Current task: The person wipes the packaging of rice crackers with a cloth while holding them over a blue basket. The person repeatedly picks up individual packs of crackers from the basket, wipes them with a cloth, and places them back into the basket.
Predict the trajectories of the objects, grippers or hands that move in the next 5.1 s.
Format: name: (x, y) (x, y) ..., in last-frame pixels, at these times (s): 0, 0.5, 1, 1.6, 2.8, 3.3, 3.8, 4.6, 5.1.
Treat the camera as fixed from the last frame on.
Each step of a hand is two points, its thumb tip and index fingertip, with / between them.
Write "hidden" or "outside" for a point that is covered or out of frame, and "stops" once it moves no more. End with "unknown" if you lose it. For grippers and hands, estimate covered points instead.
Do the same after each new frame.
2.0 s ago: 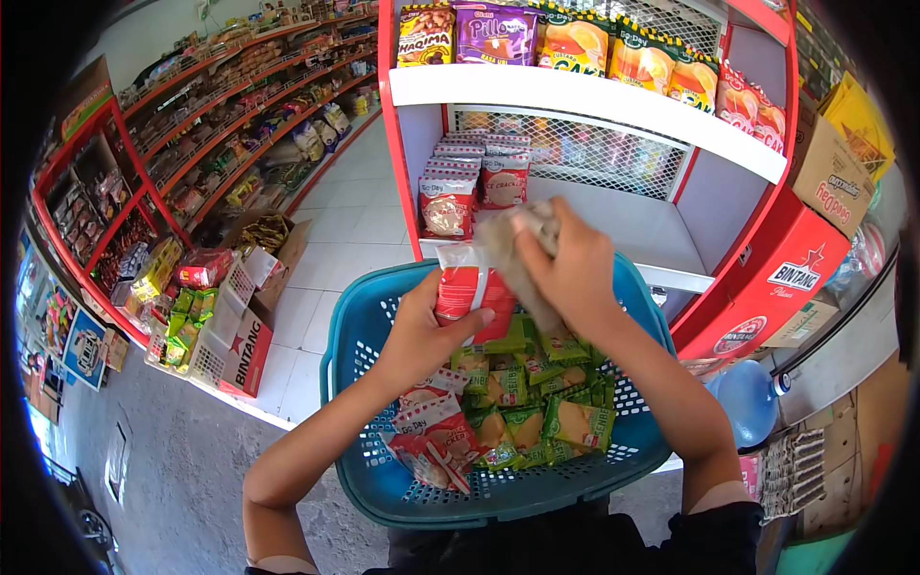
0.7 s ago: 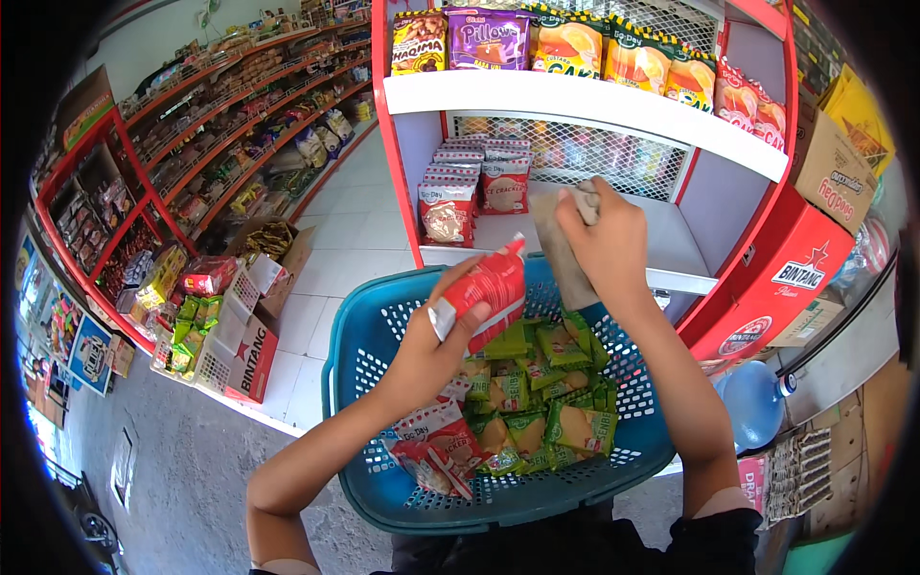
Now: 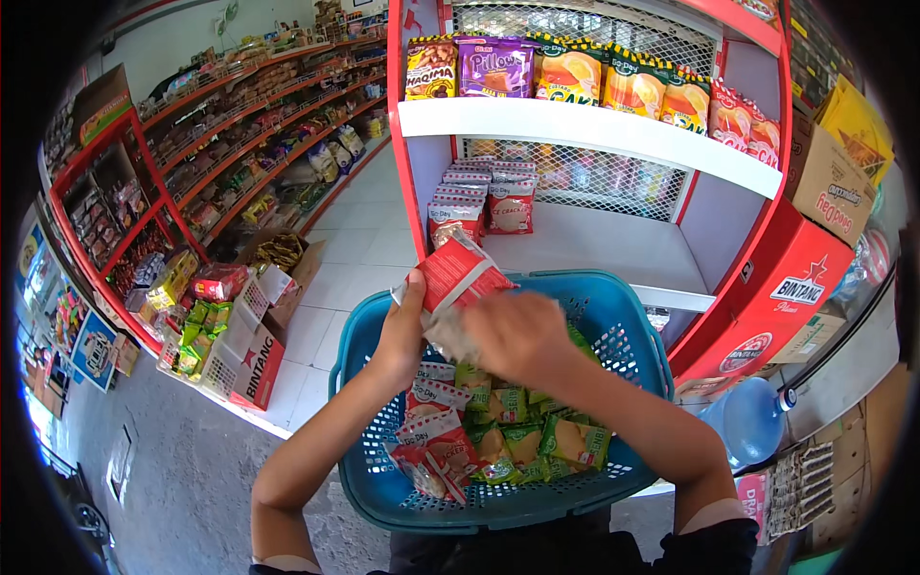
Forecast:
grey-brown cloth: (451, 333) (531, 302) (530, 416) stops
red and white rice cracker pack: (459, 280) (465, 308) (495, 320) (498, 272) (491, 281) (473, 267) (488, 299) (531, 215) (517, 214)
left hand: (411, 267)/(443, 275) (421, 278)/(444, 274) (464, 337)/(486, 319) (439, 281)/(419, 262) (447, 285)/(458, 305) (407, 262)/(428, 297) (452, 301)/(445, 313) (459, 340)/(455, 333) (467, 375)/(469, 348)
right hand: (457, 328)/(480, 311) (518, 256)/(523, 260) (516, 273)/(493, 322) (532, 266)/(517, 257) (544, 244)/(541, 279) (510, 305)/(507, 322) (514, 329)/(514, 277) (541, 210)/(553, 202) (520, 216)/(534, 211)

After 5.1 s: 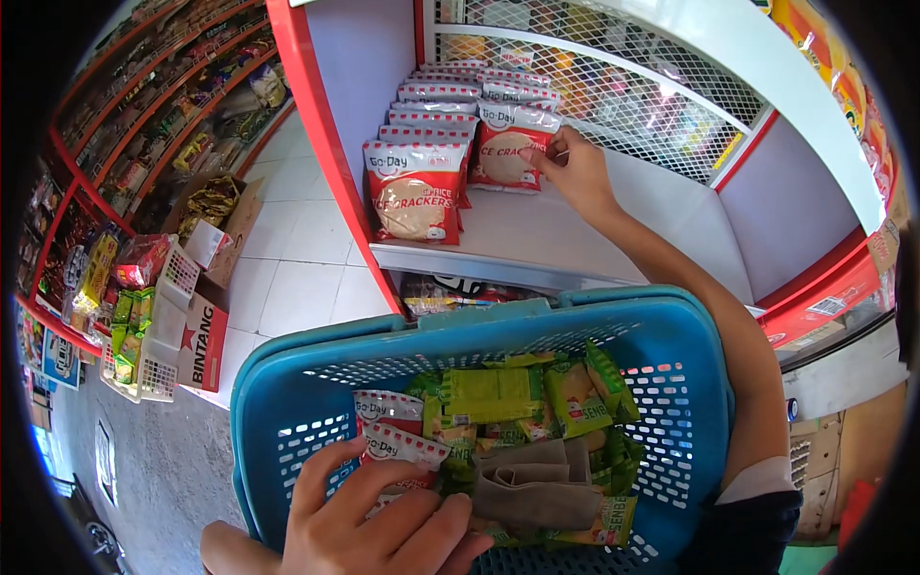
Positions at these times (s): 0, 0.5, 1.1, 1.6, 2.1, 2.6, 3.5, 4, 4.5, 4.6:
grey-brown cloth: (536, 486) (536, 486) (536, 486) (536, 486) (536, 486) (536, 462) (553, 459) (640, 407) (701, 395) (548, 502)
red and white rice cracker pack: (404, 460) (404, 460) (404, 460) (404, 460) (404, 460) (425, 459) (423, 300) (469, 311) (485, 335) (462, 370)
left hand: (460, 533)/(462, 504) (458, 536)/(459, 507) (461, 540)/(465, 502) (458, 531)/(452, 500) (404, 412)/(411, 403) (433, 509)/(416, 486) (325, 361)/(325, 365) (311, 411)/(364, 379) (438, 441)/(435, 330) (460, 454)/(454, 347)
right hand: (523, 155)/(543, 148) (512, 170)/(545, 131) (510, 173)/(554, 123) (515, 186)/(563, 115) (580, 406)/(576, 339) (527, 473)/(517, 407) (573, 433)/(563, 341) (673, 348)/(637, 286) (732, 300)/(692, 253) (593, 406)/(598, 319)

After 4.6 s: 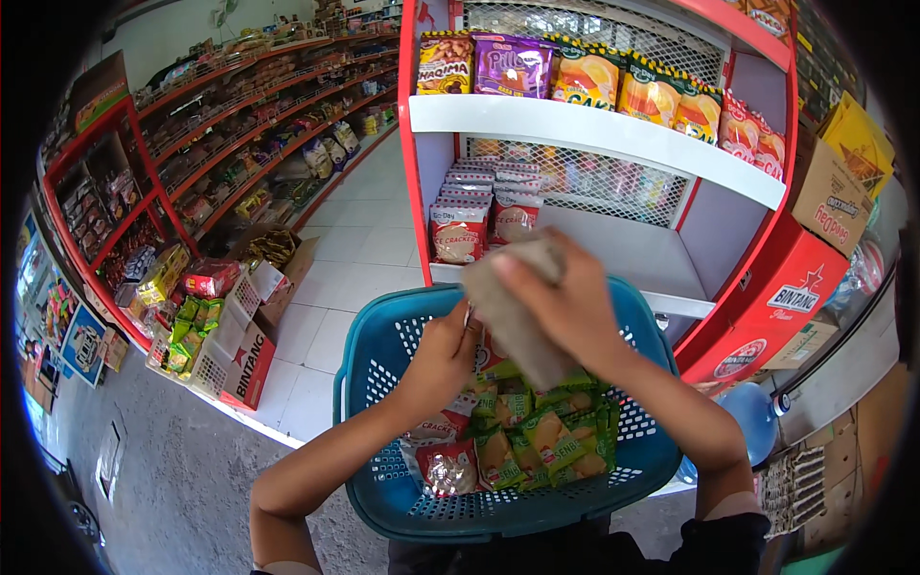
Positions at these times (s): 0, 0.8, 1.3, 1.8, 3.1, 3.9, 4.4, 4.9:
grey-brown cloth: (517, 309) (570, 246) (480, 365) (565, 260) (527, 316) (574, 249) (568, 256) (568, 337)
red and white rice cracker pack: (484, 349) (498, 321) (485, 298) (478, 319) (460, 294) (485, 290) (475, 287) (482, 330)
left hand: (482, 310)/(481, 269) (453, 279)/(474, 252) (430, 272)/(460, 253) (440, 287)/(454, 267) (490, 327)/(491, 289) (460, 302)/(478, 285) (440, 284)/(466, 275) (424, 283)/(477, 288)
right hand: (520, 251)/(529, 244) (557, 213)/(577, 209) (472, 357)/(491, 332) (559, 218)/(580, 223) (520, 261)/(509, 255) (570, 205)/(588, 204) (566, 218)/(578, 218) (538, 327)/(522, 305)

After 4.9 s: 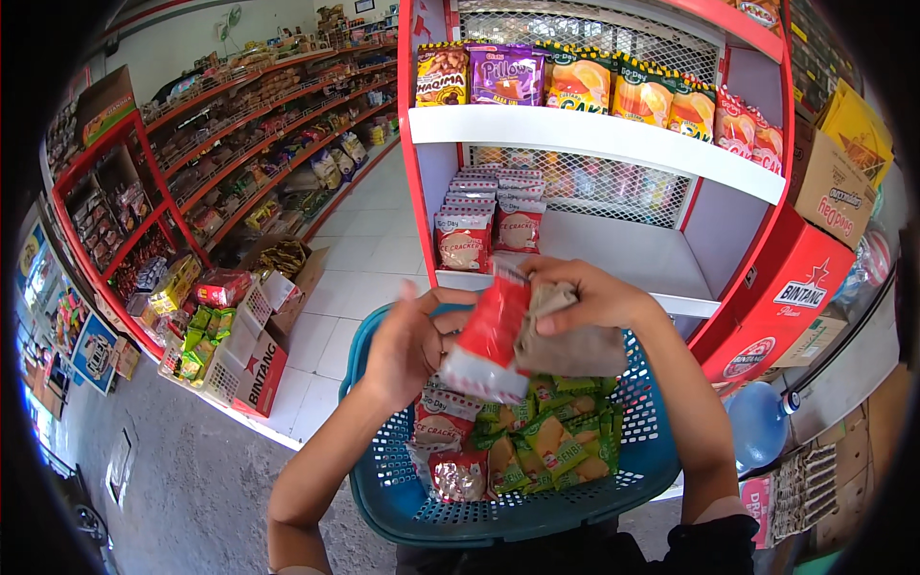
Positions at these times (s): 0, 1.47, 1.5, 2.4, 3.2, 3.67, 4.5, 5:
grey-brown cloth: (568, 338) (525, 343) (519, 346) (561, 289) (508, 324) (495, 333) (536, 426) (536, 426)
red and white rice cracker pack: (490, 335) (461, 328) (465, 334) (501, 325) (452, 279) (453, 301) (492, 360) (488, 320)
left hand: (427, 288)/(480, 292) (445, 296)/(474, 315) (455, 304)/(486, 327) (498, 339)/(493, 305) (406, 277)/(414, 240) (472, 307)/(461, 283) (500, 365)/(487, 319) (434, 282)/(437, 302)
right hand: (538, 329)/(524, 308) (512, 310)/(509, 284) (509, 319)/(501, 294) (552, 239)/(570, 243) (530, 248)/(493, 266) (492, 315)/(506, 283) (511, 291)/(507, 292) (544, 250)/(531, 259)

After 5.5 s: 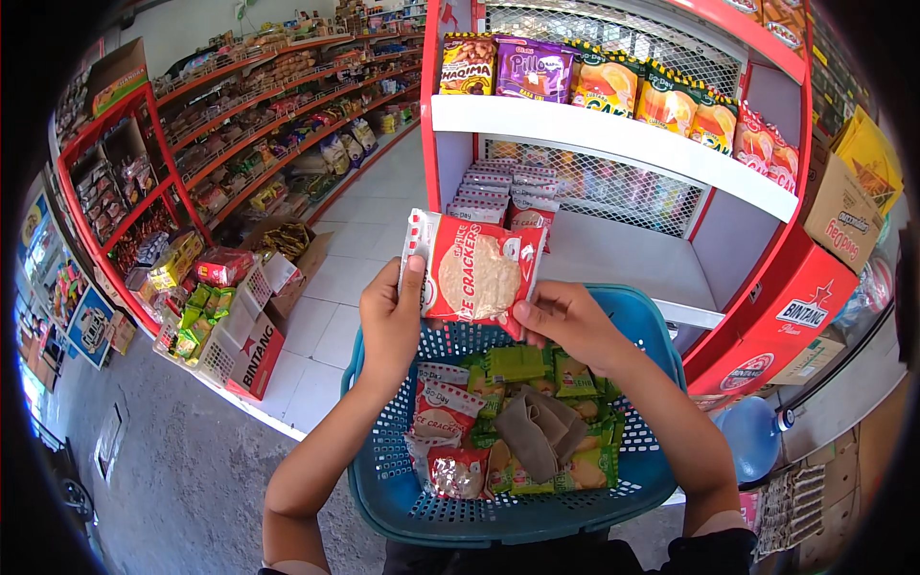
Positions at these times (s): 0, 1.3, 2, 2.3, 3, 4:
grey-brown cloth: (539, 430) (539, 430) (539, 430) (539, 430) (539, 430) (552, 364)
red and white rice cracker pack: (473, 272) (589, 218) (536, 222) stops
left hand: (416, 256)/(430, 285) (473, 342)/(460, 315) (460, 363)/(450, 330) (459, 365)/(451, 332) (469, 342)/(456, 313) (470, 420)/(472, 403)
right hand: (517, 305)/(514, 326) (595, 234)/(598, 222) (538, 242)/(553, 225) (534, 242)/(551, 225) (556, 260)/(562, 262) (534, 316)/(552, 319)

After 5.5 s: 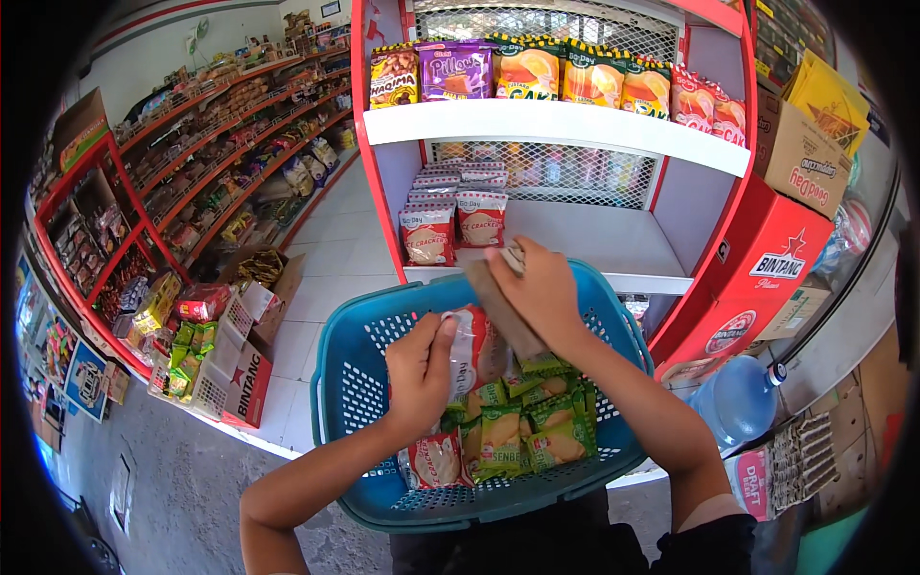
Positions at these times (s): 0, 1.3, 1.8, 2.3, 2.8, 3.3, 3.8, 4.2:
grey-brown cloth: (499, 302) (450, 352) (492, 297) (496, 324) (505, 364) (566, 291) (547, 277) (529, 281)
red and white rice cracker pack: (471, 352) hidden (449, 337) (457, 365) (436, 308) (459, 291) (481, 310) (480, 316)
left hand: (451, 318)/(446, 341) (398, 295)/(424, 305) (394, 290)/(415, 310) (424, 314)/(430, 345) (371, 284)/(400, 298) (443, 293)/(436, 264) (455, 310)/(459, 282) (446, 298)/(474, 296)
right hand: (493, 250)/(514, 257) (445, 290)/(469, 289) (496, 228)/(513, 243) (468, 285)/(494, 288) (471, 326)/(457, 277) (545, 236)/(531, 226) (548, 214)/(555, 217) (529, 225)/(535, 221)

